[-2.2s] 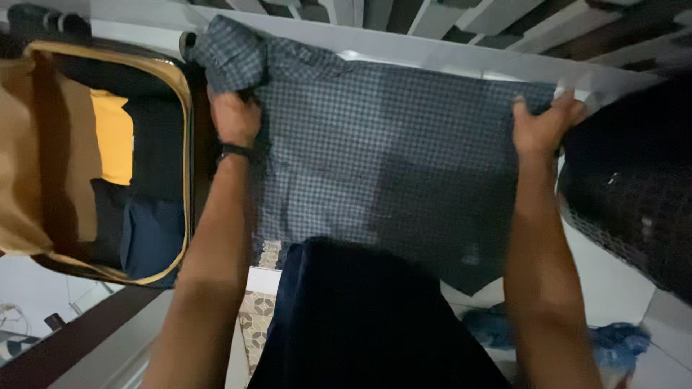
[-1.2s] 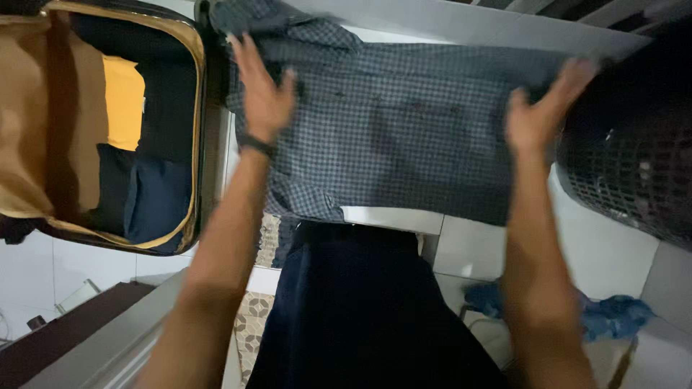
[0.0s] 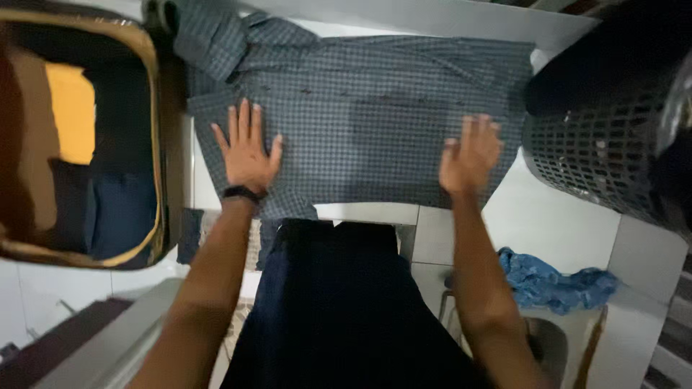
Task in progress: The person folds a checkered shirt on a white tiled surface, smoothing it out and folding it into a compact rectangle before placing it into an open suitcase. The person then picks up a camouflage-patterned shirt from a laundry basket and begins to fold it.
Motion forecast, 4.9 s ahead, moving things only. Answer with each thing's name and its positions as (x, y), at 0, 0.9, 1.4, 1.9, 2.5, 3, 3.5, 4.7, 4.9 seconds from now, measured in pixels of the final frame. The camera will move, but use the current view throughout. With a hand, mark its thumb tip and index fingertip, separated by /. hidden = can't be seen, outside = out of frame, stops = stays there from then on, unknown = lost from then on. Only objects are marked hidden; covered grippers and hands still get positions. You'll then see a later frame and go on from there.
grey-blue checkered shirt: (362, 121) (378, 119) (364, 126) (361, 141) (361, 141) (361, 141) (355, 135) (348, 127) (343, 113)
left hand: (282, 138)/(260, 105) (252, 171)/(237, 175) (230, 192)/(220, 183) (322, 162)/(302, 130) (363, 162)/(342, 128) (238, 174)/(209, 148) (242, 172)/(216, 151) (203, 170)/(207, 195) (209, 109)/(215, 110)
right hand: (450, 138)/(471, 116) (496, 195)/(511, 199) (488, 197)/(506, 186) (418, 159)/(418, 137) (362, 166)/(361, 141) (466, 177)/(491, 151) (466, 190)/(473, 171) (485, 174)/(483, 170) (485, 122)/(487, 113)

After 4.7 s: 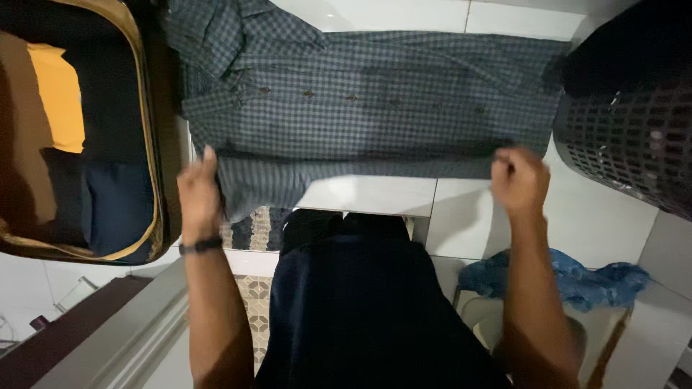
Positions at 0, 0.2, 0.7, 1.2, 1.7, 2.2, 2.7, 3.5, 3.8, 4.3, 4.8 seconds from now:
grey-blue checkered shirt: (362, 106) (357, 90) (340, 75) (346, 61) (343, 61) (343, 59) (346, 56) (344, 43) (356, 48) (370, 56) (370, 53)
left hand: (208, 151)/(212, 177) (213, 85)/(220, 86) (215, 136)/(214, 147) (244, 52)/(210, 28) (209, 67)/(175, 52) (188, 19)/(162, 19) (187, 4)/(193, 16) outside (210, 85)/(188, 64) (216, 68)/(205, 73) (216, 83)/(200, 85)
right hand: (502, 160)/(500, 155) (505, 104)/(507, 94) (499, 94)/(511, 85) (499, 89)/(507, 83) (495, 88)/(503, 81) (492, 73)/(524, 59) (482, 41)/(490, 39) (480, 20)/outside (488, 108)/(507, 88) (520, 129)/(539, 133) (529, 133)/(547, 133)

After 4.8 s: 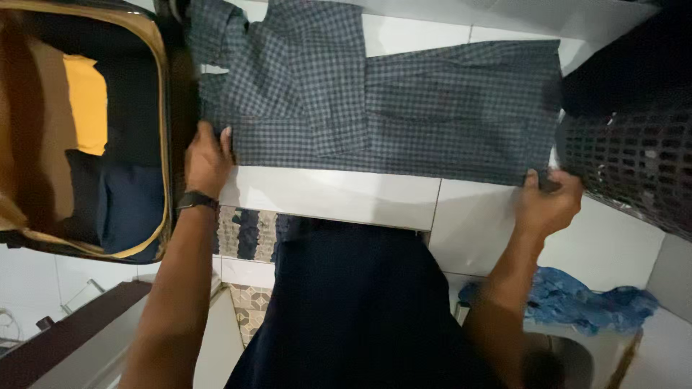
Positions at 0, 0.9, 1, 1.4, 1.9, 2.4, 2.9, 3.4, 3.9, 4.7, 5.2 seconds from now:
grey-blue checkered shirt: (373, 108) (374, 114) (373, 119) (373, 139) (380, 143) (378, 128) (366, 117) (379, 118) (372, 123) (376, 116) (376, 115)
left hand: (227, 129)/(212, 131) (195, 96)/(206, 104) (197, 99)/(207, 105) (205, 91)/(199, 96) (232, 124)/(214, 113) (231, 93)/(222, 93) (258, 181)/(227, 130) (228, 130)/(217, 123) (239, 135)/(226, 132) (212, 139)/(209, 138) (216, 149)/(205, 144)
right hand: (532, 177)/(549, 178) (326, 73)/(342, 42) (319, 64)/(325, 42) (373, 191)/(367, 192) (391, 160)/(391, 158) (396, 162)/(394, 159) (353, 57)/(356, 38) (453, 138)/(451, 118) (493, 161)/(502, 153) (521, 169)/(540, 157) (530, 173)/(537, 175)

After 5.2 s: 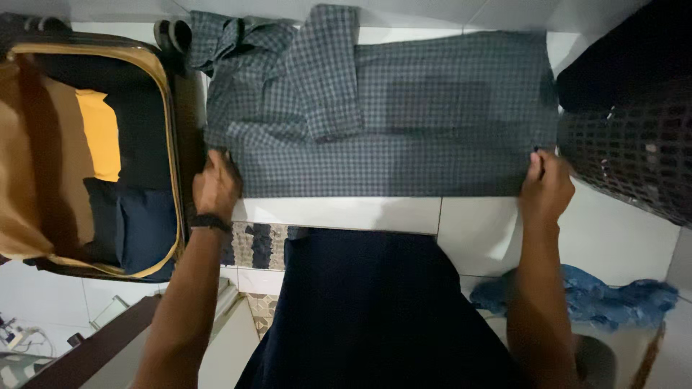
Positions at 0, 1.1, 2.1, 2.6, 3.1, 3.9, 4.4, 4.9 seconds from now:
grey-blue checkered shirt: (376, 117) (382, 128) (382, 128) (382, 128) (382, 128) (376, 131) (350, 125) (339, 138)
left hand: (227, 162)/(216, 159) (292, 161)/(281, 152) (376, 193)/(367, 161) (268, 196)/(229, 183) (265, 198)/(227, 186) (265, 196)/(228, 184) (264, 194)/(224, 184) (267, 173)/(288, 164)
right hand: (533, 155)/(540, 157) (478, 149)/(490, 124) (377, 171)/(386, 142) (469, 149)/(490, 125) (322, 167)/(319, 133) (316, 119)/(330, 106) outside (284, 36)/(285, 12)

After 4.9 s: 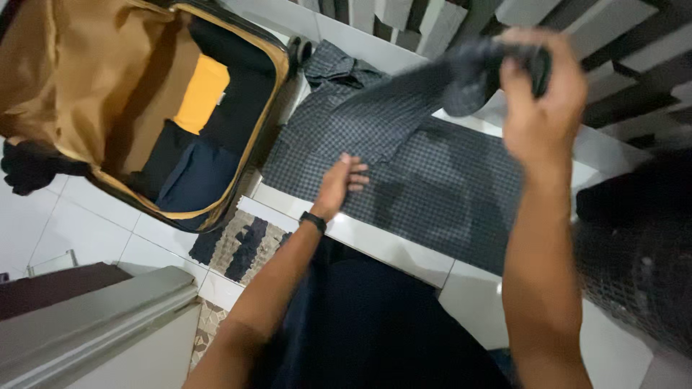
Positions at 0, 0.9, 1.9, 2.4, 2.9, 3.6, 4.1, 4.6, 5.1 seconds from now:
grey-blue checkered shirt: (416, 162) (446, 174) (466, 176) stops
left hand: (347, 157)/(360, 160) (355, 169)/(358, 167) (326, 164)/(318, 173) (395, 207)/(381, 170) (357, 190)/(325, 157) (410, 189)/(404, 159) (409, 185)/(404, 156) (402, 185)/(394, 149) (359, 157)/(327, 128)
right hand: (508, 61)/(515, 45) (594, 290)/(586, 270) (587, 285)/(591, 271) (450, 202)/(461, 178) (438, 186)/(466, 161) (524, 241)/(553, 225) (431, 201)/(449, 179) (543, 249)/(561, 236) (505, 221)/(511, 203)

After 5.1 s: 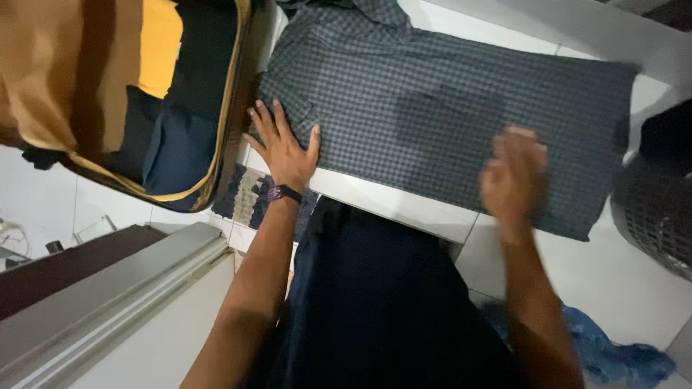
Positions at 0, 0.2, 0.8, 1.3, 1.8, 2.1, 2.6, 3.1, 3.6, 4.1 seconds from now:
grey-blue checkered shirt: (438, 119) (438, 119) (438, 119) (435, 109) (438, 113) (434, 127) (435, 135) (421, 138) (430, 142) (428, 138)
left hand: (317, 127)/(274, 101) (317, 126)/(277, 103) (366, 52)/(347, 6) (361, 27)/outside (336, 26)/outside (327, 55)/(319, 32) (320, 133)/(285, 112) (310, 119)/(265, 96) (299, 129)/(290, 123) (288, 119)/(289, 75)
right hand: (496, 166)/(500, 144) (557, 168)/(575, 148) (525, 89)/(542, 67) (556, 79)/(568, 65) (567, 92)/(577, 85) (583, 129)/(590, 132) (539, 196)/(546, 189) (540, 199)/(543, 194) (552, 201)/(551, 196) (545, 194)/(545, 195)

